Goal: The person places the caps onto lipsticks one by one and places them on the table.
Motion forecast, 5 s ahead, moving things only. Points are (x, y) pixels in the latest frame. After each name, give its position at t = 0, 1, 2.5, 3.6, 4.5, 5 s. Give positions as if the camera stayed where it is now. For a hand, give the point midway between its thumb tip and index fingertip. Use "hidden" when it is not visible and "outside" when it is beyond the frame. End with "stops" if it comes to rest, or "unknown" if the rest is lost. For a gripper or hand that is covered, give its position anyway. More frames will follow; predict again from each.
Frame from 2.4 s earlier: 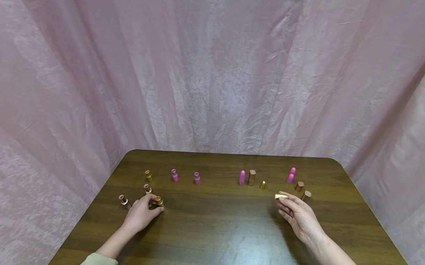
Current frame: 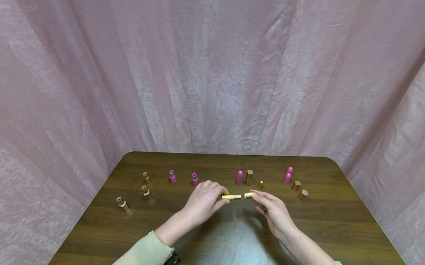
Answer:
gold lipstick tube: (232, 197) (231, 197) (227, 191) (230, 181) stops
gold lipstick cap: (250, 195) (241, 197) (230, 186) (230, 174) stops
left hand: (226, 198) (229, 199) (226, 193) (228, 181) (226, 175) (228, 193)
right hand: (249, 193) (243, 197) (256, 198) (272, 206) (280, 200) (272, 190)

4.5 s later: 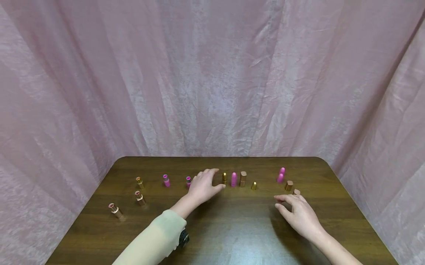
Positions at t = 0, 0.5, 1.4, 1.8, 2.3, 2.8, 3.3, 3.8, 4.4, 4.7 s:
gold lipstick cap: (254, 185) (254, 185) (254, 185) (254, 185) (253, 185) (253, 185) (255, 185) (260, 185) (265, 186) (265, 187)
left hand: (220, 176) (222, 194) (209, 219) (205, 222) (203, 223) (203, 224) (197, 213) (161, 177) (139, 172) (139, 182)
right hand: (273, 200) (265, 191) (253, 183) (251, 184) (252, 184) (252, 184) (253, 183) (257, 182) (262, 183) (261, 184)

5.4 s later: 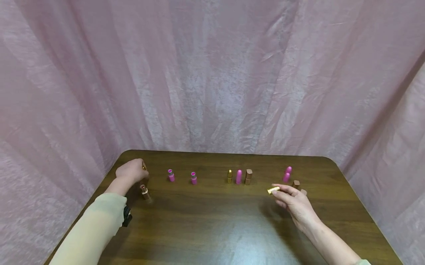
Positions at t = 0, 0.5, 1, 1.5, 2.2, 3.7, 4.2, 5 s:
gold lipstick tube: (144, 167) (166, 168) (198, 193) (204, 208) (204, 210) (214, 198) (226, 194) (228, 195)
gold lipstick cap: (273, 190) (273, 192) (271, 193) (271, 195) (275, 194) (269, 195) (256, 193) (242, 194)
left hand: (144, 174) (167, 171) (197, 196) (202, 210) (200, 213) (210, 199) (222, 195) (226, 195)
right hand: (269, 186) (269, 188) (267, 190) (267, 191) (273, 193) (267, 194) (254, 192) (242, 194)

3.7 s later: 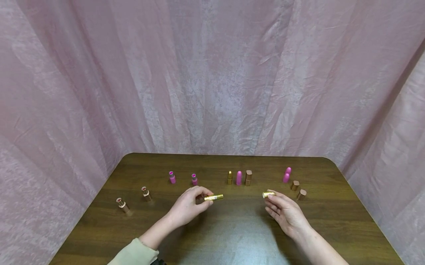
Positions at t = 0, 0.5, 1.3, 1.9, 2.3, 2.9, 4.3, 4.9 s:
gold lipstick tube: (214, 197) (226, 193) (228, 194) (228, 194) (227, 198) (228, 201) (221, 180) (221, 180)
gold lipstick cap: (268, 194) (255, 193) (242, 194) (238, 195) (237, 198) (233, 197) (221, 173) (221, 174)
left hand: (210, 199) (222, 195) (226, 195) (227, 196) (227, 199) (227, 202) (220, 179) (220, 171)
right hand: (266, 193) (253, 192) (242, 194) (240, 195) (238, 196) (232, 196) (261, 202) (274, 196)

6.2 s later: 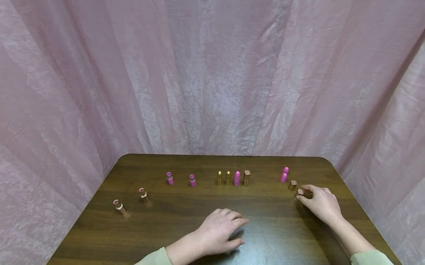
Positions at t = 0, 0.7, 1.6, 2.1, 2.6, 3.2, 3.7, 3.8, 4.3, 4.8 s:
square rose-gold lipstick tube: (120, 207) (120, 207) (120, 207) (120, 207) (120, 207) (121, 206) (120, 206) (119, 206) (118, 203) (141, 196)
square rose-gold lipstick cap: (299, 194) (299, 193) (284, 195) (278, 196) stops
left hand: (244, 230) (246, 234) (184, 199) (136, 193) (108, 202) (118, 208) (119, 207) (120, 207) (118, 205) (141, 202)
right hand: (296, 192) (296, 195) (282, 193) (275, 195) stops

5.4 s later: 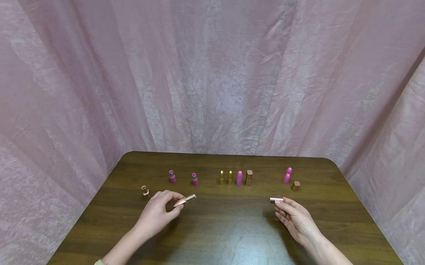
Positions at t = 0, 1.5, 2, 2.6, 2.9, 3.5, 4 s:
square rose-gold lipstick tube: (185, 200) (227, 202) (228, 202) (226, 206) (227, 206) (222, 200) (213, 188)
square rose-gold lipstick cap: (276, 199) (246, 201) (242, 201) (235, 204) (234, 205) (228, 197) (213, 183)
left hand: (181, 203) (224, 203) (227, 203) (227, 206) (227, 205) (221, 201) (212, 189)
right hand: (275, 199) (243, 199) (240, 200) (238, 202) (235, 202) (233, 202) (254, 201)

